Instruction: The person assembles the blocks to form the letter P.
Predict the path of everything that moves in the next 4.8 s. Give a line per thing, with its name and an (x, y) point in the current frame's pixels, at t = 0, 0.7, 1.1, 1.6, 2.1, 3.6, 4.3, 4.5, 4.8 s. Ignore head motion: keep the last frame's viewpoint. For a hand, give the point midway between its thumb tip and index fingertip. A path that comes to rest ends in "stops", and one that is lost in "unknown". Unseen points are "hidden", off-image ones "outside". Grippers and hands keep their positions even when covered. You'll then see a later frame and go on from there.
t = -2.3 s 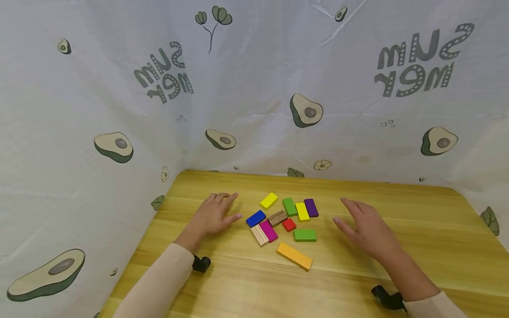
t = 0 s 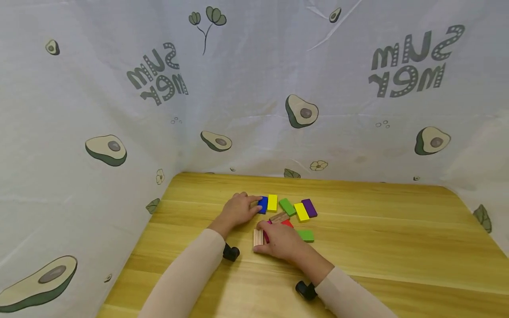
blue block: (263, 205) (260, 193) stops
light striped wooden block: (258, 238) (258, 240) (258, 240) (257, 216) (257, 208) (258, 203) stops
left hand: (271, 204) (268, 191) (267, 190) (267, 190) (267, 190) (269, 197) (270, 193) unknown
right hand: (263, 242) (264, 243) (266, 243) (265, 220) (264, 211) (309, 200) (321, 212) stops

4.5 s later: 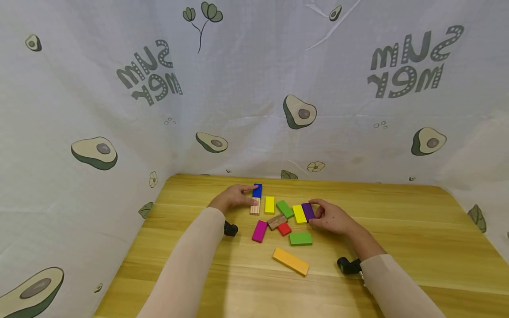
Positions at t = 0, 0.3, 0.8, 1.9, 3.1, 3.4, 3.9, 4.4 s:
purple block: (309, 212) (309, 212) (310, 213) (310, 211) (247, 221) (248, 224) (252, 223) (252, 223)
right hand: (318, 214) (319, 214) (321, 215) (321, 214) (256, 223) (257, 227) stops

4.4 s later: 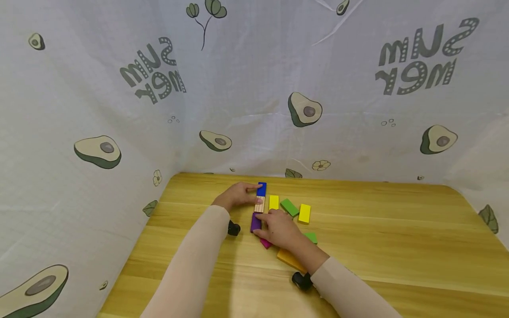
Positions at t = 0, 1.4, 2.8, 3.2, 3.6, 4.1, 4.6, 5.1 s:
long orange block: (292, 260) (292, 260) (289, 266) (285, 267) (284, 269) (282, 271) (261, 245) (253, 246)
right hand: (264, 226) (284, 219) (299, 270) (294, 270) (293, 273) (290, 273) (270, 250) (261, 249)

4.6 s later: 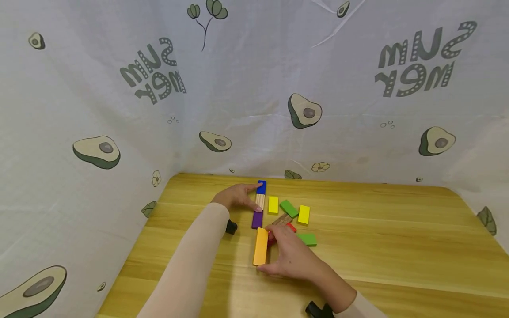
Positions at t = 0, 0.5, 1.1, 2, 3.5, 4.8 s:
magenta block: (271, 238) (271, 238) hidden hidden (278, 243) (250, 273)
right hand: (270, 252) (261, 250) (260, 252) (260, 251) (288, 247) (257, 274)

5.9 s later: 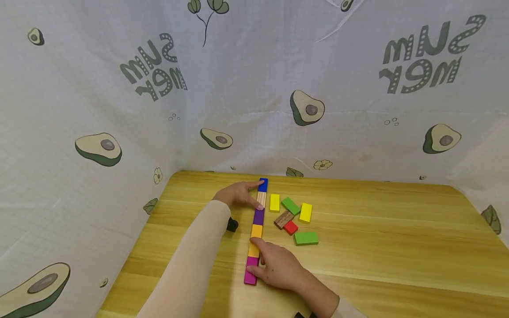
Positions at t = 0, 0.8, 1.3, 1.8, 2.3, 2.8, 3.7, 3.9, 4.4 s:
yellow block: (274, 202) (274, 202) (271, 206) (275, 208) (275, 208) (278, 194) (280, 181) (277, 180) (276, 178)
right hand: (257, 256) (282, 208) (283, 204) (288, 207) (290, 209) (292, 197) (296, 183) (295, 182) (293, 178)

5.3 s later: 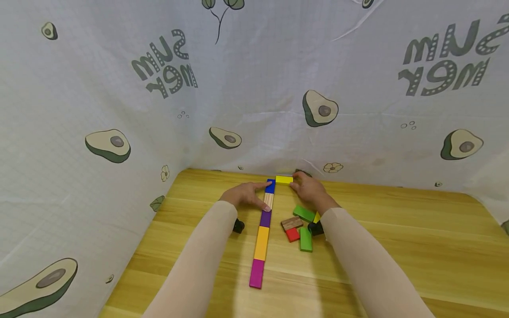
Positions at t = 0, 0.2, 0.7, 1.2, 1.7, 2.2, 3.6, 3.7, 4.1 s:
yellow block: (317, 217) (317, 217) (317, 217) (320, 217) (323, 225) (321, 228) (310, 190) (309, 188) (306, 181)
right hand: (302, 180) (302, 180) (305, 188) (329, 208) (337, 225) (337, 230) (326, 191) (326, 189) (322, 183)

